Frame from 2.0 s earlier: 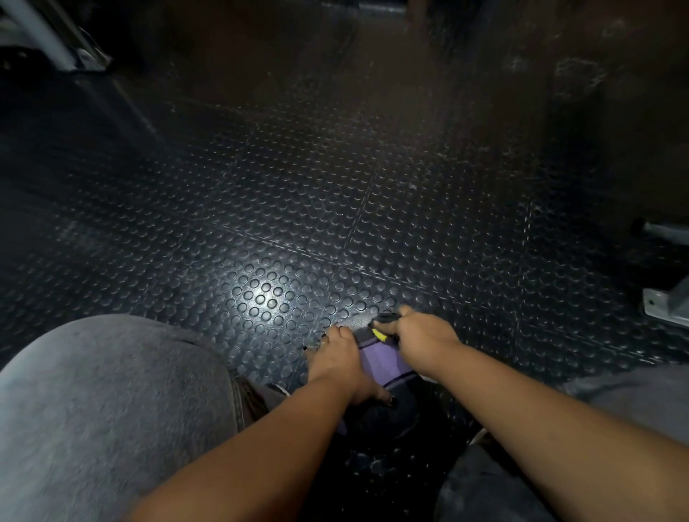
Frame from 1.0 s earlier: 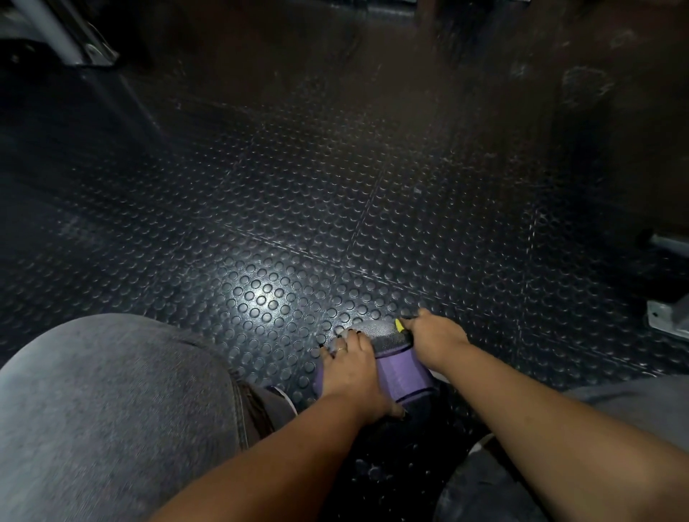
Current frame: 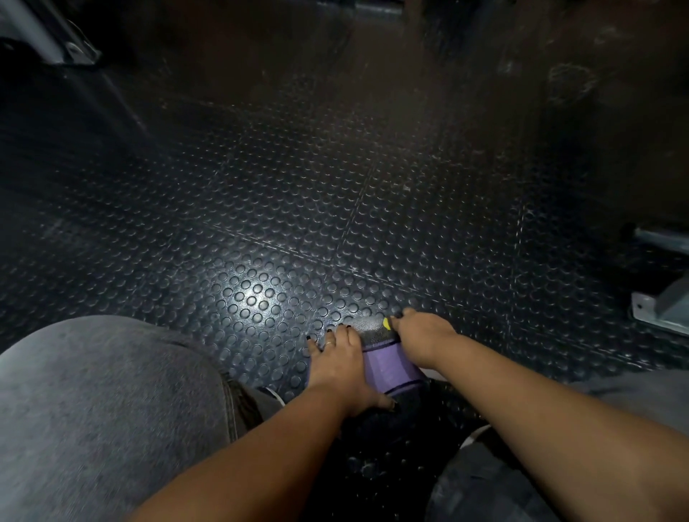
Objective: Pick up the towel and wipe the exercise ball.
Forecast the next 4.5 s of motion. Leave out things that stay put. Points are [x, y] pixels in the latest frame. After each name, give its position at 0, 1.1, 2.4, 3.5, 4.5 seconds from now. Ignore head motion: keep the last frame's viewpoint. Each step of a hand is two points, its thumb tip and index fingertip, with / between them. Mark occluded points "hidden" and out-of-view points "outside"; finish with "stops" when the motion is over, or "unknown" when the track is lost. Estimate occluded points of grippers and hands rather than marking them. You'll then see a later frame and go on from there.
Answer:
purple and black exercise ball: [366, 375] [356, 377] [341, 366] [342, 336] [347, 336]
white, yellow and dark towel: [409, 344] [371, 336] [438, 339] [399, 332] [378, 326]
left hand: [396, 402]/[351, 325] [374, 403]/[335, 334] [333, 360]/[318, 310] [332, 315]/[353, 288] [347, 327]/[360, 290]
right hand: [411, 336]/[396, 319] [382, 336]/[364, 315] [428, 296]/[416, 269] [395, 306]/[381, 279] [398, 341]/[383, 298]

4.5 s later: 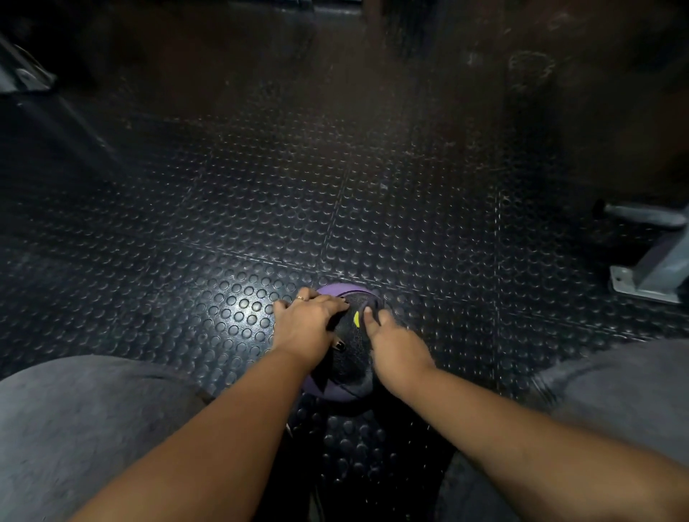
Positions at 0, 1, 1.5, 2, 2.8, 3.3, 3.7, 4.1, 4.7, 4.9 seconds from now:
purple and black exercise ball: [338, 342] [342, 339] [347, 342] [339, 337] [344, 344] [336, 347] [340, 350] [333, 352] [328, 345] [319, 339]
white, yellow and dark towel: [368, 328] [360, 327] [382, 311] [401, 344] [409, 357] [376, 327] [404, 372] [373, 340] [386, 354] [343, 326]
left hand: [338, 334]/[347, 295] [341, 330]/[339, 294] [358, 333]/[353, 299] [329, 325]/[328, 285] [339, 338]/[346, 292] [331, 344]/[336, 302] [335, 355]/[339, 309] [323, 355]/[332, 313] [310, 339]/[320, 300] [299, 330]/[307, 289]
right hand: [389, 342]/[370, 300] [382, 337]/[355, 298] [400, 314]/[378, 283] [388, 302]/[377, 287] [402, 326]/[393, 319] [394, 323]/[374, 299] [398, 337]/[392, 337] [377, 322]/[360, 300] [375, 320]/[366, 303] [358, 331]/[343, 297]

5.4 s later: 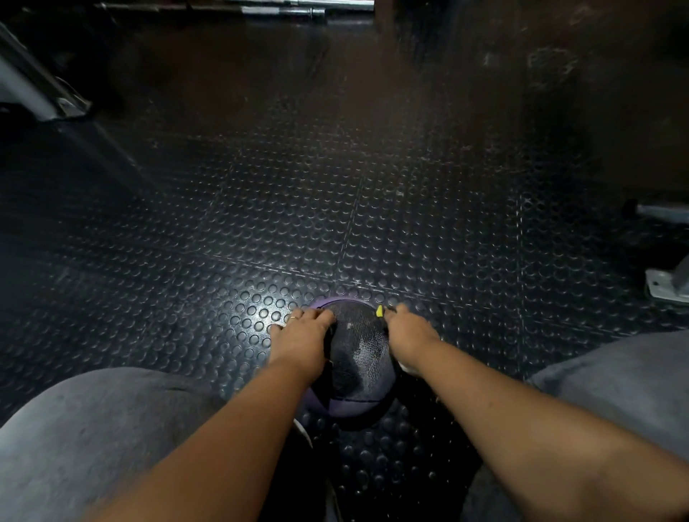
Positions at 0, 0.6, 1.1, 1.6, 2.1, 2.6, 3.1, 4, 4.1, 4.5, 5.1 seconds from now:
purple and black exercise ball: [344, 356] [344, 353] [347, 355] [340, 349] [342, 343] [348, 345] [342, 343] [342, 345] [343, 345] [342, 339] [334, 354]
white, yellow and dark towel: [395, 342] [368, 329] [389, 336] [402, 378] [361, 333] [371, 317] [366, 323] [359, 316] [360, 307] [429, 366] [372, 325]
left hand: [324, 358]/[331, 314] [319, 346]/[330, 307] [335, 347]/[341, 307] [326, 336]/[338, 298] [328, 342]/[339, 292] [341, 331]/[341, 289] [335, 340]/[331, 293] [342, 336]/[332, 292] [342, 339]/[332, 293] [337, 327]/[327, 287] [303, 353]/[310, 293]
right hand: [403, 324]/[390, 311] [393, 332]/[369, 296] [402, 326]/[382, 300] [388, 338]/[374, 311] [383, 347]/[363, 303] [393, 322]/[376, 288] [389, 331]/[367, 292] [378, 321]/[357, 288] [383, 315]/[358, 281] [386, 326]/[367, 289] [421, 323]/[419, 301]

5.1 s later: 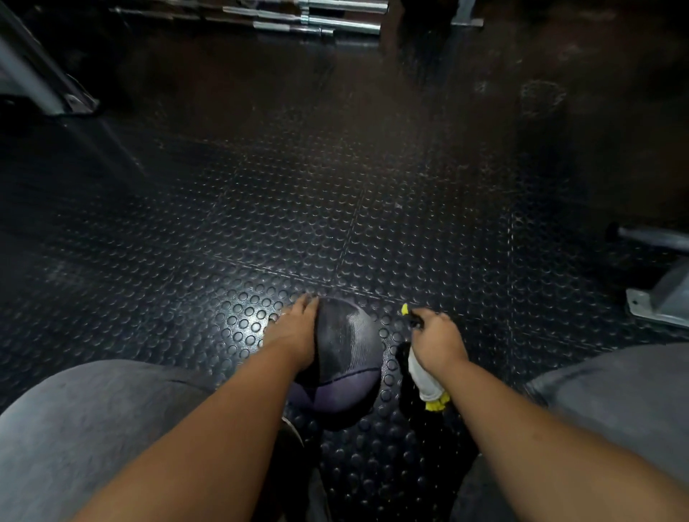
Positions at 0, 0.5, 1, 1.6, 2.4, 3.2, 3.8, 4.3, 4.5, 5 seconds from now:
purple and black exercise ball: [333, 354] [335, 357] [338, 360] [339, 361] [347, 367] [342, 361] [343, 360] [343, 352] [339, 352] [338, 354]
white, yellow and dark towel: [370, 327] [404, 351] [376, 342] [373, 337] [419, 379] [395, 379] [379, 341] [413, 389] [420, 355] [355, 327]
left hand: [303, 351]/[312, 294] [325, 371]/[328, 304] [334, 378]/[331, 306] [340, 370]/[341, 305] [353, 381]/[355, 319] [343, 364]/[339, 316] [347, 367]/[338, 312] [339, 345]/[329, 297] [322, 339]/[329, 300] [332, 350]/[324, 310]
right hand: [417, 327]/[416, 306] [363, 338]/[360, 313] [407, 319]/[395, 294] [392, 330]/[368, 306] [410, 343]/[398, 331] [364, 352]/[359, 336] [365, 308]/[352, 305] [377, 357]/[366, 348] [406, 312]/[403, 300] [367, 326]/[339, 311]

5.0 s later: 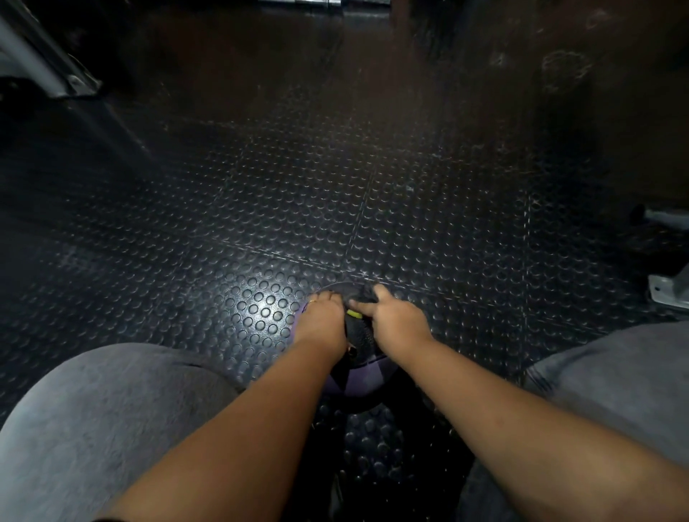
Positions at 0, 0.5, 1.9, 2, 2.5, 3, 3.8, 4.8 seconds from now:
purple and black exercise ball: [349, 341] [352, 342] [339, 332] [339, 333] [336, 331] [339, 334] [343, 335] [348, 333]
white, yellow and dark towel: [366, 314] [360, 302] [414, 311] [416, 321] [353, 318] [382, 336] [385, 358] [389, 353]
left hand: [343, 337]/[335, 296] [347, 342]/[340, 299] [321, 322]/[313, 283] [323, 323]/[314, 284] [323, 316]/[312, 278] [331, 331]/[320, 292] [352, 337]/[332, 289] [362, 332]/[341, 285]
right hand: [379, 313]/[350, 298] [363, 301]/[348, 290] [408, 287]/[417, 275] [408, 293]/[401, 271] [358, 329]/[348, 305] [380, 309]/[369, 290] [378, 316]/[378, 309] [382, 313]/[383, 306]

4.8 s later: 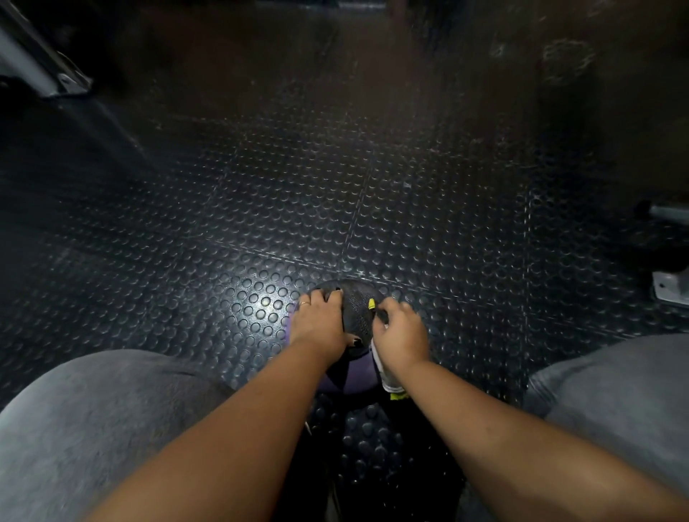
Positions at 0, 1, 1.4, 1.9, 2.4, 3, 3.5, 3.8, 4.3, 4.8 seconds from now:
white, yellow and dark towel: [384, 357] [379, 324] [373, 329] [367, 346] [356, 348] [377, 349] [358, 339] [370, 326] [359, 361] [395, 345]
left hand: [356, 336]/[335, 287] [353, 349]/[325, 297] [348, 341]/[323, 289] [342, 332]/[322, 283] [322, 323]/[305, 282] [331, 324]/[312, 281] [324, 329]/[307, 287] [317, 328]/[303, 286] [323, 329]/[304, 287] [317, 325]/[309, 293]
right hand: [377, 316]/[378, 309] [375, 300]/[372, 290] [364, 304]/[360, 292] [363, 352]/[363, 336] [349, 342]/[342, 323] [382, 352]/[371, 339] [362, 337]/[345, 320] [370, 327]/[358, 307] [362, 371]/[346, 354] [388, 330]/[380, 309]

